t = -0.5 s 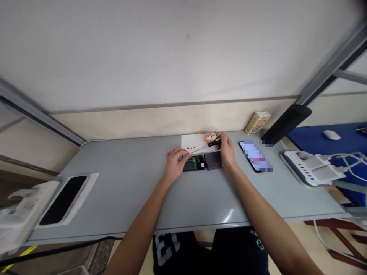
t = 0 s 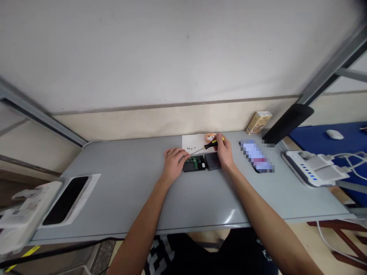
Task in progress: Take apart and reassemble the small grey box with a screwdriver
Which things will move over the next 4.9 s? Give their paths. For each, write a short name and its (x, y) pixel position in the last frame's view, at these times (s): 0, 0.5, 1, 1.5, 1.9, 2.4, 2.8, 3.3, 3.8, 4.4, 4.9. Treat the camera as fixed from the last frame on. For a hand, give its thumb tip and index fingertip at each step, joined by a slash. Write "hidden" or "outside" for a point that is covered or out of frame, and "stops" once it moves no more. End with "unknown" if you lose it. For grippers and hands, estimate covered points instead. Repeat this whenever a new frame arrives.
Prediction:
black and yellow screwdriver: (209, 145) (206, 148) (202, 149) (197, 143) (195, 146) (197, 144) (200, 144) stops
right hand: (219, 133)/(214, 142) (212, 137)/(209, 144) (205, 141)/(204, 145) (192, 134)/(195, 142) (201, 132)/(199, 136) (204, 131)/(199, 136) (208, 130)/(201, 137) (203, 133)/(198, 140) (203, 133)/(203, 139) (207, 132)/(201, 136) (205, 133)/(201, 136)

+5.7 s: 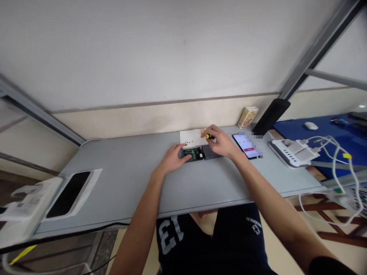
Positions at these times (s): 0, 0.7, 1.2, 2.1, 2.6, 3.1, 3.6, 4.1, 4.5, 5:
black and yellow screwdriver: (210, 137) (222, 144) (223, 151) (225, 148) (212, 152) (218, 140) (205, 143) (205, 145) stops
grey box cover with red lettering: (212, 152) (212, 148) (213, 152) (213, 149) (201, 154) (200, 154) (202, 155) stops
left hand: (189, 155)/(188, 146) (188, 165)/(187, 146) (188, 166)/(187, 148) (187, 166)/(187, 147) (190, 167)/(190, 149) (192, 165)/(189, 146) (194, 166)/(193, 148) stops
right hand: (206, 139)/(201, 137) (219, 150)/(213, 145) (221, 156)/(214, 148) (219, 153)/(212, 146) (206, 161)/(199, 152) (228, 129)/(217, 132) (216, 136)/(207, 137) (215, 137)/(206, 137) (216, 138)/(208, 140) (218, 138)/(212, 139)

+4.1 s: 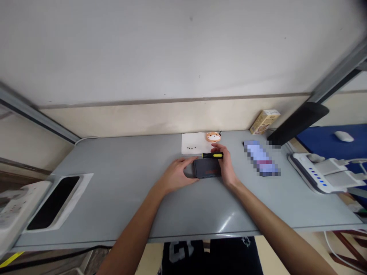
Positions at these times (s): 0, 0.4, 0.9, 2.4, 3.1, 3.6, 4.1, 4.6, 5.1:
black and yellow screwdriver: (210, 155) (211, 156) (213, 156) (220, 166) (217, 168) (215, 169) (212, 170) (209, 171) (214, 170)
grey box cover with red lettering: (208, 167) (208, 168) (208, 169) (207, 164) (203, 165) (200, 166) (193, 165) (187, 167) (196, 167)
left hand: (198, 179)/(198, 158) (198, 179)/(199, 158) (197, 181)/(197, 157) (187, 174)/(187, 154) (189, 176)/(189, 154) (190, 177)/(191, 155) (182, 171)/(185, 153) (173, 171)/(185, 152) (186, 178)/(187, 157)
right hand: (224, 148)/(212, 145) (225, 149)/(215, 149) (227, 149)/(219, 148) (210, 171)/(207, 156) (207, 175)/(203, 159) (206, 179)/(200, 157) (204, 178)/(200, 154) (203, 171)/(195, 162) (202, 178)/(200, 157)

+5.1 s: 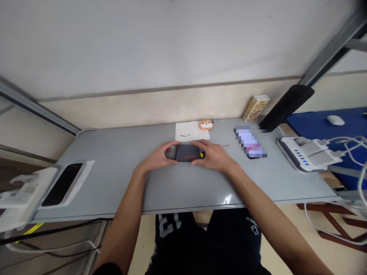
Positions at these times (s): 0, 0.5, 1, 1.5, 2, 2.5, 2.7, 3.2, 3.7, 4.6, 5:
black and yellow screwdriver: (203, 154) (211, 150) (220, 148) (221, 146) (205, 148) (206, 150) (206, 149) (205, 147) (205, 147) (203, 148) (202, 150)
grey box cover with red lettering: (188, 153) (197, 150) (204, 149) stops
left hand: (178, 162)/(179, 144) (175, 162)/(177, 143) (179, 159)/(181, 143) (187, 161)/(189, 148) (189, 162)/(190, 150) (189, 163)/(190, 149) (188, 163)/(190, 149) (187, 156)/(188, 152) (186, 154)/(187, 155) (186, 162)/(189, 150) (186, 162)/(187, 155)
right hand: (192, 162)/(191, 143) (205, 156)/(200, 140) (213, 154)/(208, 142) (215, 147)/(208, 138) (210, 138)/(207, 146) (203, 145)/(202, 150) (204, 144)/(203, 149) (210, 136)/(207, 145) (209, 137)/(207, 145) (205, 140)/(203, 147) (201, 144)/(201, 150)

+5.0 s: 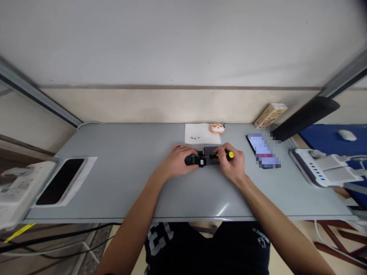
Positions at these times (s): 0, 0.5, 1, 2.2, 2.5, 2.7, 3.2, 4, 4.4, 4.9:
black and yellow screwdriver: (218, 156) (219, 156) (218, 156) (220, 156) (221, 156) (221, 155) (220, 154) (219, 156) (213, 146) (210, 140)
left hand: (198, 166)/(199, 158) (198, 166)/(199, 158) (198, 166)/(199, 158) (198, 164)/(198, 157) (198, 158)/(197, 160) (197, 158)/(197, 159) (198, 163)/(201, 152) stops
right hand: (218, 149)/(216, 155) (219, 149)/(217, 154) (218, 149)/(216, 154) (222, 149)/(218, 154) (227, 147)/(221, 154) (229, 147)/(222, 154) (226, 146)/(221, 153) (220, 149)/(217, 154) (208, 140)/(212, 148) (206, 132)/(203, 137)

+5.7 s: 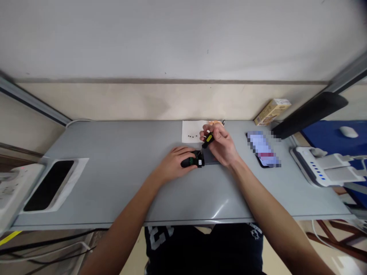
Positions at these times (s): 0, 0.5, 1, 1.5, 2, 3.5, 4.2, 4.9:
black and yellow screwdriver: (208, 141) (206, 139) (207, 141) (208, 141) (208, 140) (208, 140) (223, 142) (218, 160)
left hand: (196, 166)/(197, 159) (195, 166)/(196, 159) (195, 166)/(197, 160) (195, 166)/(197, 159) (195, 166)/(197, 160) (195, 166)/(197, 159) (189, 170)/(194, 153) (190, 171)/(191, 147)
right hand: (216, 127)/(213, 133) (215, 127)/(208, 130) (214, 127)/(206, 132) (217, 125)/(212, 132) (217, 125)/(211, 131) (218, 124)/(209, 131) (208, 152)/(208, 139) (213, 170)/(204, 153)

